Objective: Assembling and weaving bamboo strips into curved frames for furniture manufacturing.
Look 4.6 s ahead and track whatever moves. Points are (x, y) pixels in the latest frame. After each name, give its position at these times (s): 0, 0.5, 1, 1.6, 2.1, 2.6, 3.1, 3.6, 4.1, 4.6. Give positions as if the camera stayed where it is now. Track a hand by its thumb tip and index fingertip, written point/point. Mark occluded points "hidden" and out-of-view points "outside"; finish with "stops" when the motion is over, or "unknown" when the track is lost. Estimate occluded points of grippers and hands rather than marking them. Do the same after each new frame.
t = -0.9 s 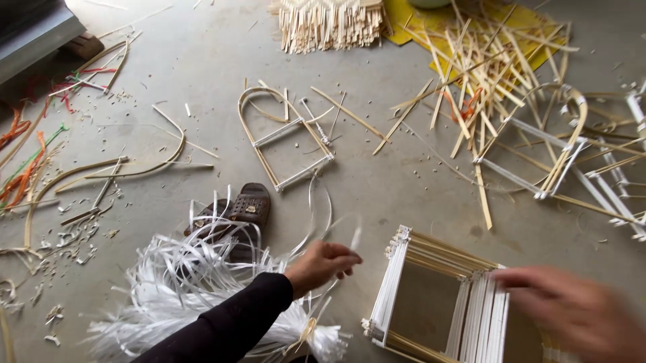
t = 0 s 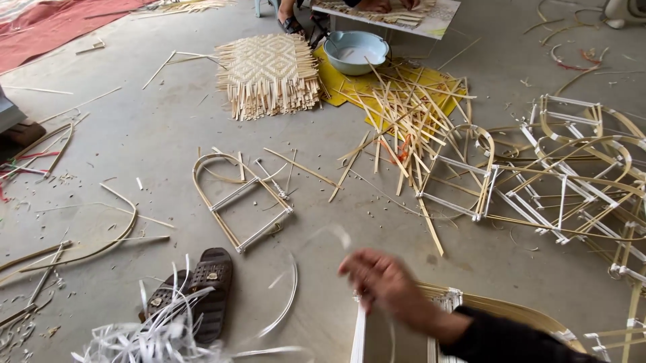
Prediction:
white plastic tying strip: (341, 240) (429, 205) (404, 278) hidden hidden (344, 309) (351, 324) (398, 316) (404, 310) (402, 318)
right hand: (353, 264)/(342, 275) (467, 243)/(450, 236) (421, 314)/(418, 309) (387, 321)/(382, 312) (391, 350)/(387, 342) (387, 342)/(385, 337) (390, 334)/(395, 337) (424, 325)/(403, 322) (420, 327)/(415, 314) (413, 331)/(400, 317)

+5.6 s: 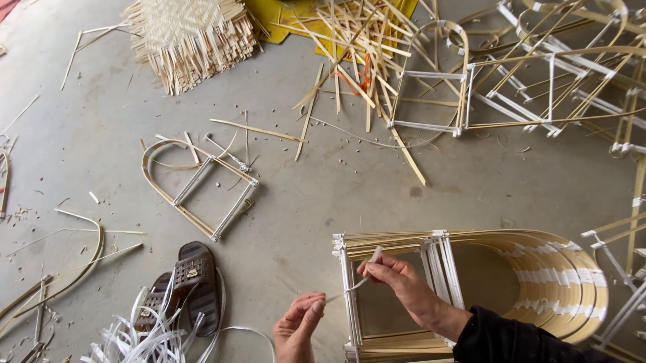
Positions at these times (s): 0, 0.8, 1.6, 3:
white plastic tying strip: (349, 289) (356, 279) (363, 271) (366, 268)
left hand: (321, 307)/(323, 300) (310, 267)/(318, 278) (369, 290)/(351, 255) (347, 269)/(353, 274)
right hand: (373, 266)/(365, 276) (389, 244)/(399, 259) (366, 277)/(359, 276) (387, 250)/(380, 269)

